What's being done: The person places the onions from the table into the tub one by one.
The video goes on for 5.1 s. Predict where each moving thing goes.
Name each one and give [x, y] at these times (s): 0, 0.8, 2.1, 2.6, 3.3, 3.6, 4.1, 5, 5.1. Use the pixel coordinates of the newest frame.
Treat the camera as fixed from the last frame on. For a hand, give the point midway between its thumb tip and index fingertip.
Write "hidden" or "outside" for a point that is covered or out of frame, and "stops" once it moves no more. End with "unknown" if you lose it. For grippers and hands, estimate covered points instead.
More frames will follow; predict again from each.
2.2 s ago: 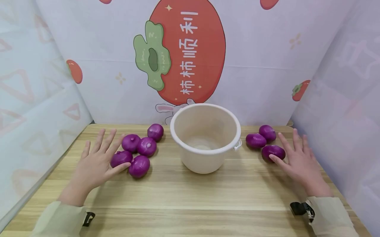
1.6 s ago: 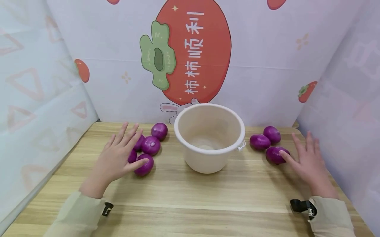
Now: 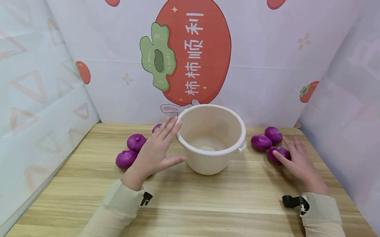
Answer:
purple onion: [278, 156] [278, 156] [278, 155] [279, 156] [279, 156] [281, 156] [285, 152] [283, 148] [284, 148]
left hand: [183, 141] [188, 143] stops
right hand: [281, 144] [277, 147] [274, 151] [275, 153] [275, 153] [277, 153] [281, 150] [280, 146] [281, 145]

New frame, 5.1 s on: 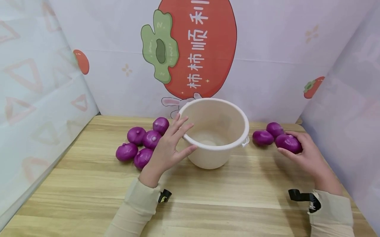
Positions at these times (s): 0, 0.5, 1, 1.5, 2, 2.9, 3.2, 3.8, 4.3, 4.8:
purple onion: [288, 144] [286, 144] [285, 139] [279, 134] [273, 128] [263, 119] [261, 117] [253, 114] [243, 116] [237, 121]
right hand: [285, 141] [283, 141] [282, 137] [276, 132] [270, 126] [260, 115] [257, 114] [248, 112] [239, 114] [233, 119]

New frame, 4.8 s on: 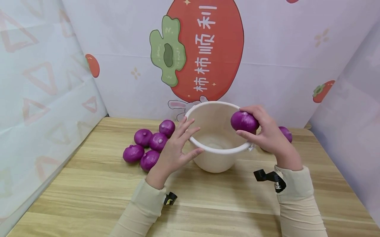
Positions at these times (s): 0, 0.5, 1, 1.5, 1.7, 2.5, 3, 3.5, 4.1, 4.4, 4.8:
purple onion: [245, 122] [233, 137] [209, 139] stops
right hand: [240, 122] [238, 125] [237, 126] [235, 128] [234, 129] [234, 134] [241, 131] [251, 131] [262, 131] [264, 133] [264, 136]

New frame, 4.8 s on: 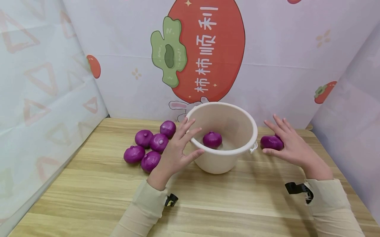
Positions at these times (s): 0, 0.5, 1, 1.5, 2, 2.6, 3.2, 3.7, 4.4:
right hand: [266, 137] [264, 139] [263, 140] [262, 141] [261, 142] [261, 146] [262, 147] [263, 145] [265, 145]

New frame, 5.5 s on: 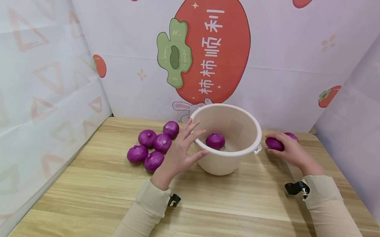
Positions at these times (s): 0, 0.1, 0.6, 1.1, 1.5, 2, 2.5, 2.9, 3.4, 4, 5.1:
purple onion: [275, 144] [276, 144] [277, 142] [279, 141] [282, 141] [284, 140] [285, 138] [287, 138] [289, 136] [288, 135] [280, 130]
right hand: [269, 144] [269, 144] [272, 143] [273, 141] [275, 141] [276, 139] [277, 138] [280, 137] [281, 136] [281, 135] [273, 130]

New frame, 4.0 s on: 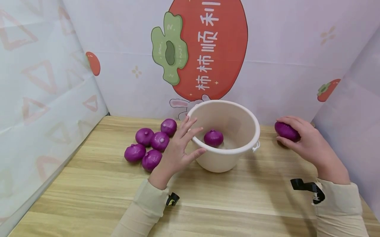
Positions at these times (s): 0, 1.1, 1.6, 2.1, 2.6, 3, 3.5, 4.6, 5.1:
purple onion: [287, 131] [278, 126] [276, 123] [273, 120] [266, 117] [259, 119] [251, 120] [224, 149] [224, 149]
right hand: [280, 131] [272, 127] [268, 124] [265, 122] [258, 120] [251, 120] [243, 123] [237, 127] [236, 125]

